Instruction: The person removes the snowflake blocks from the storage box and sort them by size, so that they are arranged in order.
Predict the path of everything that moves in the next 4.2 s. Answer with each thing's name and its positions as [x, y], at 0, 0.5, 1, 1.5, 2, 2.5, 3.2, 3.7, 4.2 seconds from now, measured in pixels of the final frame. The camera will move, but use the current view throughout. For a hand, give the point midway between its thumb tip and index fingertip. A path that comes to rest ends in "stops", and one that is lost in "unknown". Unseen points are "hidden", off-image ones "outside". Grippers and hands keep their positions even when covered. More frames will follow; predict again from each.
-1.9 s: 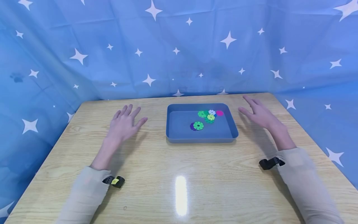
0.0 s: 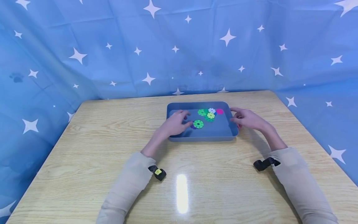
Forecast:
light green snowflake block: [199, 124] [199, 124] [199, 124] [195, 117] [179, 110] [158, 108] [159, 114] stops
left hand: [196, 119] [204, 122] [204, 122] [200, 114] [183, 107] [162, 106] [162, 112] [162, 113] [166, 107]

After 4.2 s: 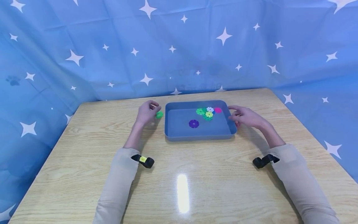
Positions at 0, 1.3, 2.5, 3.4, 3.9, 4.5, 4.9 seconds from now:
purple snowflake block: [194, 124] [194, 123] [182, 112] [149, 112] [149, 115] stops
left hand: [164, 107] [198, 122] [185, 110] [152, 109] [151, 113] [152, 113] [154, 109]

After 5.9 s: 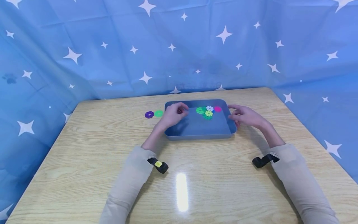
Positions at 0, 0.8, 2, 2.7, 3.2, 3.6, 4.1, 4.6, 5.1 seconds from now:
dark green snowflake block: [208, 116] [208, 116] [200, 118] [171, 106] [146, 107] [139, 112] [140, 115] stops
left hand: [192, 112] [212, 118] [204, 115] [176, 102] [151, 103] [143, 110] [143, 113] [144, 113] [150, 107]

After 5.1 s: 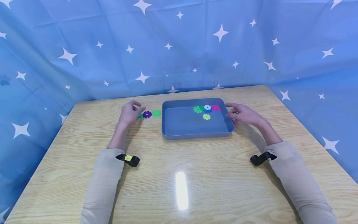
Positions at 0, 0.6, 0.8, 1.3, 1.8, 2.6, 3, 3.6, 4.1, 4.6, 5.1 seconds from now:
light green snowflake block: [197, 110] [197, 110] [197, 110] [197, 110] [198, 110] [196, 114] [191, 112] [165, 103] [135, 107] [126, 115] [128, 118]
left hand: [147, 107] [175, 105] [184, 106] [199, 110] [203, 112] [200, 112] [195, 109] [169, 100] [139, 104] [130, 113] [131, 115]

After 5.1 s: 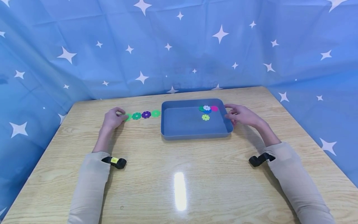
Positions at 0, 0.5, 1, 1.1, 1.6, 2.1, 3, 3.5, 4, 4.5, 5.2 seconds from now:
blue snowflake block: [208, 111] [208, 111] [208, 111] [208, 111] [208, 111] [208, 111] [209, 115] [207, 118] [207, 115] [193, 107] [160, 104]
yellow snowflake block: [206, 117] [206, 117] [206, 117] [206, 117] [206, 117] [206, 117] [205, 122] [203, 124] stops
left hand: [130, 115] [139, 107] [163, 106] [168, 106] [193, 109] [209, 114] [213, 117] [212, 116] [210, 111] [196, 104] [163, 101]

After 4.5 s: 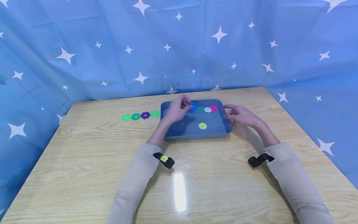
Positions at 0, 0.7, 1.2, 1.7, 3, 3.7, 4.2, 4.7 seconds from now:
blue snowflake block: [192, 108] [159, 105] [130, 108] [115, 116] [117, 119] stops
left hand: [195, 104] [162, 101] [133, 106] [116, 113] [120, 113] [155, 110] [182, 113] [201, 121]

